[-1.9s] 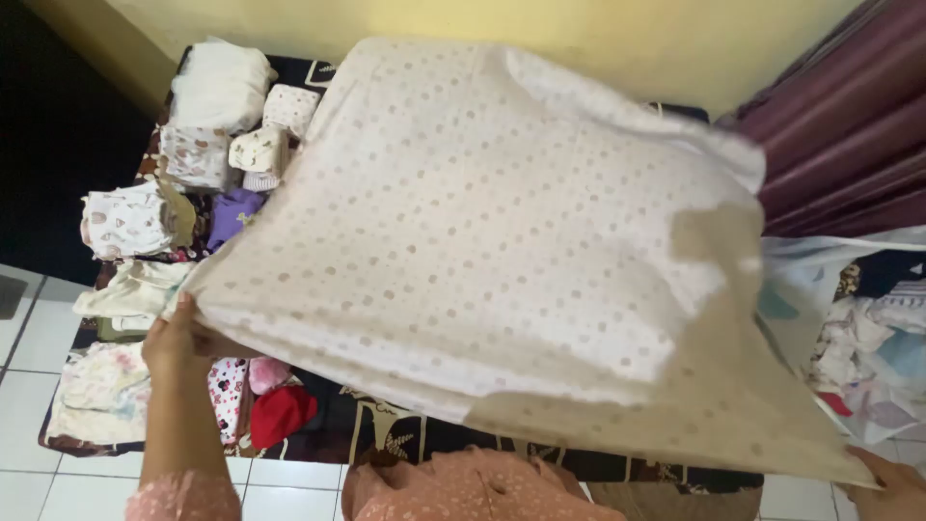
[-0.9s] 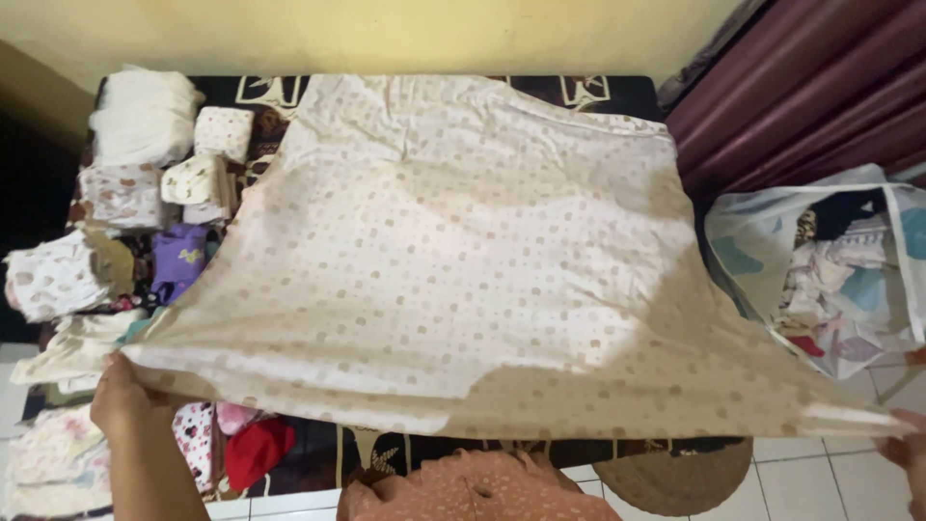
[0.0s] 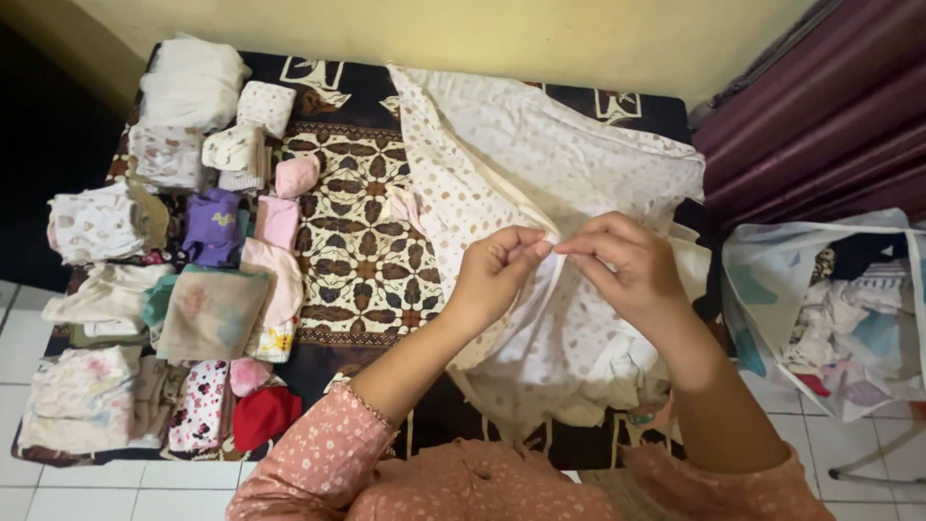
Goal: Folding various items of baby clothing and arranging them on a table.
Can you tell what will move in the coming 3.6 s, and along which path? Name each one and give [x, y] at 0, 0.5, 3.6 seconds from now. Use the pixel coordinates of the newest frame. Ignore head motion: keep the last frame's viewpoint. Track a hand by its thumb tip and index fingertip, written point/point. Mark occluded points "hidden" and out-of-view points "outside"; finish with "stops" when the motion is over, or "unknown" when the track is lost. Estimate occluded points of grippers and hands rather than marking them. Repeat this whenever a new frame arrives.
white cloth with brown dots: [543, 217] [517, 220] hidden
right hand: [575, 259]/[564, 244] [554, 253]/[541, 230] unknown

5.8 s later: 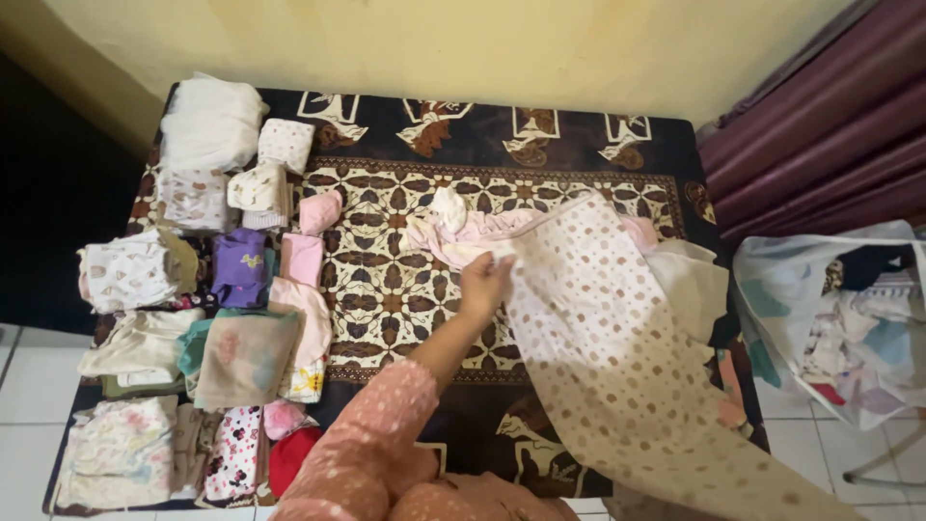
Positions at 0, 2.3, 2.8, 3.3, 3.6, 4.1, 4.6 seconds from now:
white cloth with brown dots: [615, 340] [571, 236] [463, 220] [456, 201] [453, 297] [444, 311] [438, 320]
left hand: [511, 262]/[504, 277] [180, 272]/[227, 218] [231, 82]/[195, 60] [202, 306]/[216, 299] [321, 435]/[325, 422] [338, 404]/[339, 385] [339, 339]/[309, 323]

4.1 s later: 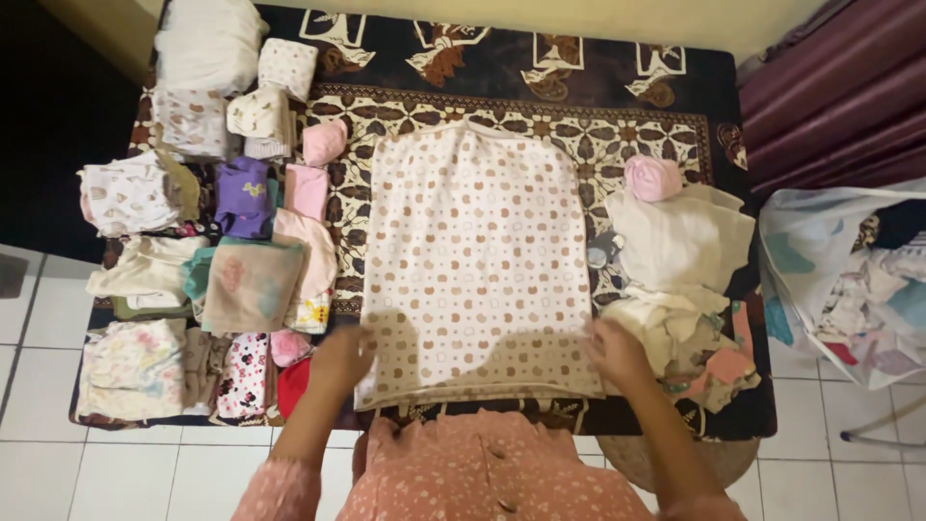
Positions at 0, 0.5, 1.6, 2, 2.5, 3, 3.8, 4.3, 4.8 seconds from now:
white cloth with brown dots: [477, 268] [470, 276] [485, 289] [479, 249] [473, 287] [477, 293] [475, 285] [471, 284] [454, 285]
left hand: [369, 352]/[370, 333] [371, 288]/[341, 271] [338, 266]/[328, 240] [323, 187]/[314, 155] [364, 340]/[366, 332] [361, 340]/[361, 336] [445, 353]/[437, 310] [445, 357]/[429, 313] [466, 334]/[462, 310]
right hand: [583, 340]/[587, 327] [576, 270]/[594, 255] [632, 280]/[632, 264] [664, 237]/[663, 221] [585, 356]/[579, 348] [587, 354]/[582, 343] [523, 309]/[539, 275] [555, 305]/[590, 290] [530, 304]/[531, 280]

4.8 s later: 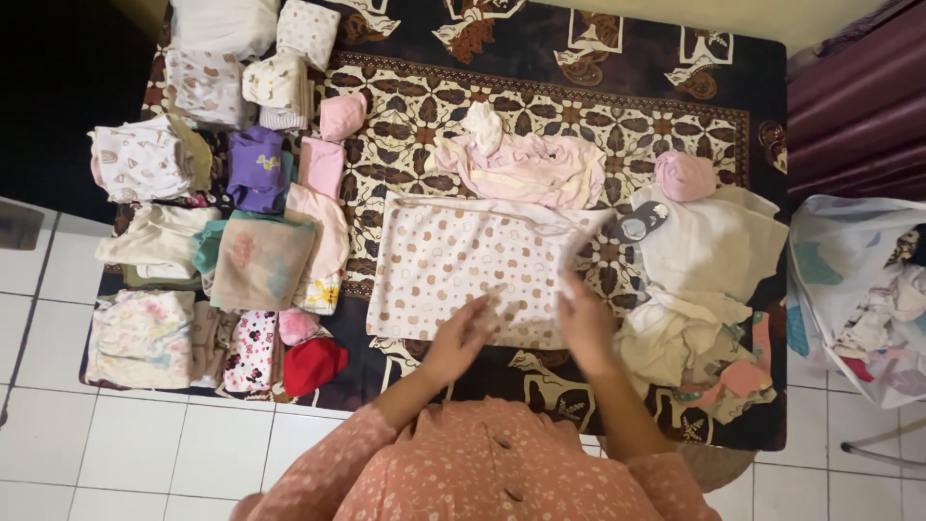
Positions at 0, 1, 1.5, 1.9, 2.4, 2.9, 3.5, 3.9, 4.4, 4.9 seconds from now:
white cloth with brown dots: [480, 271] [459, 273] [462, 270] [462, 268] [422, 284] [426, 282] [416, 285] [419, 282] [446, 274] [455, 278]
left hand: [489, 323]/[486, 297] [517, 338]/[516, 316] [557, 351]/[535, 325] [533, 345]/[536, 325] [409, 351]/[397, 340] [412, 335]/[397, 318] [383, 330]/[373, 321] [394, 323]/[365, 311] [424, 312]/[401, 303] [434, 296]/[416, 291]
right hand: [557, 298]/[561, 272] [529, 297]/[532, 271] [556, 322]/[560, 303] [542, 257]/[550, 254] [417, 267]/[413, 234] [402, 276]/[397, 242] [401, 234]/[377, 201] [412, 295]/[407, 251] [480, 346]/[490, 297] [487, 314]/[506, 276]

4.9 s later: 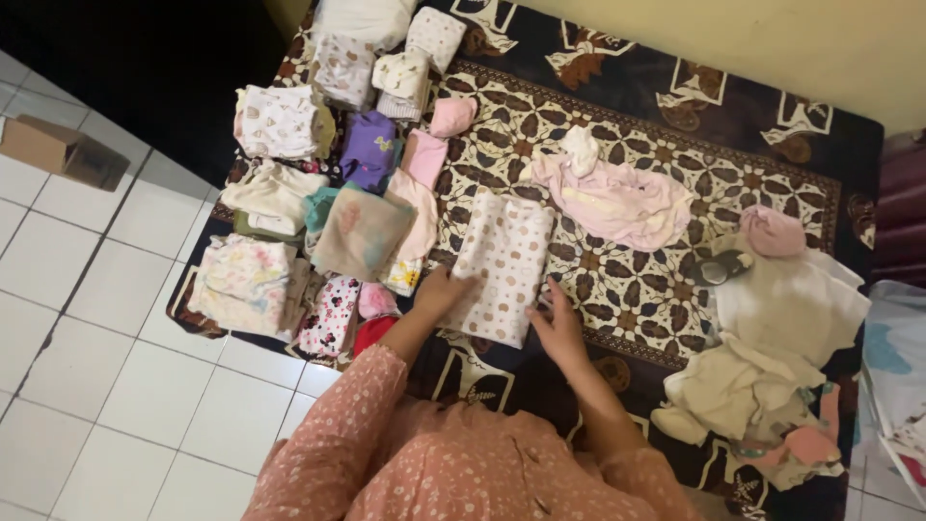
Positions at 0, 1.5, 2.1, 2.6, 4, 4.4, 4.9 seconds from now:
white cloth with brown dots: [501, 268] [511, 280] [513, 286] [503, 292] [468, 162] stops
white baby bodysuit with tulle skirt: [738, 388] [738, 388] [738, 388] [738, 388] [749, 381] [700, 338] [564, 307]
left hand: [478, 281]/[459, 274] [484, 283]/[466, 287] [499, 299]/[503, 265] [495, 290]/[456, 250] [438, 273]/[437, 254] [520, 313]/[527, 290] [493, 301]/[510, 276]
right hand: [525, 308]/[550, 276] [531, 309]/[538, 302] [500, 307]/[515, 273] [522, 300]/[536, 269] [725, 395]/[737, 399] [749, 380]/[748, 367] [631, 325]/[623, 318]

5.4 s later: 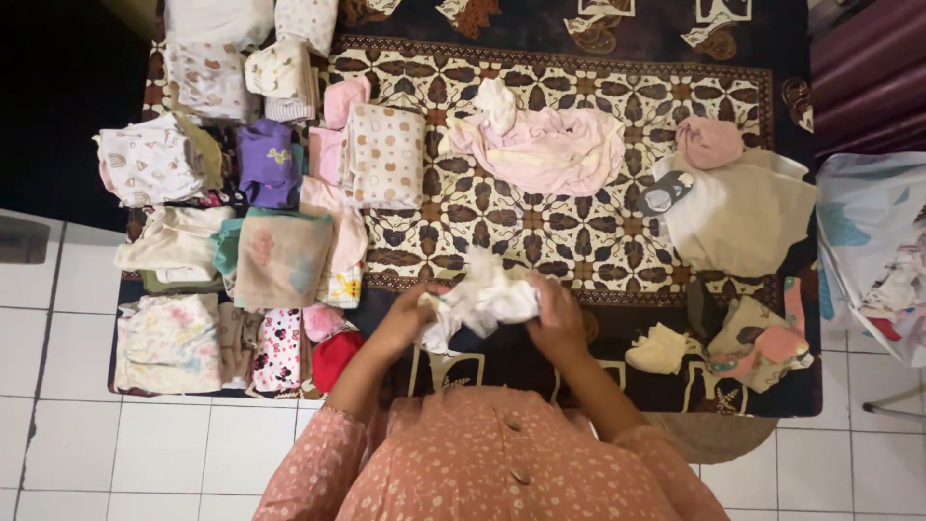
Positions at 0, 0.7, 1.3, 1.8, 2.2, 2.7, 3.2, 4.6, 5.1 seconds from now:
white baby bodysuit with tulle skirt: [480, 300] [479, 291] [509, 281] [492, 254] [489, 265] [437, 291] [511, 172] [481, 237] [470, 253]
left hand: [434, 308]/[442, 292] [407, 315]/[421, 297] [348, 261]/[368, 227] [431, 296]/[406, 277] [432, 286]/[430, 248] [404, 251]/[441, 208] [394, 128]/[376, 103] [393, 293]/[397, 300] [363, 304]/[371, 306]
right hand: [526, 314]/[537, 268] [532, 315]/[544, 273] [701, 267]/[684, 244] [571, 292]/[583, 270] [543, 271]/[545, 255] [516, 243]/[530, 227] [643, 116]/[678, 89] [567, 241]/[570, 235] [570, 263]/[589, 237]

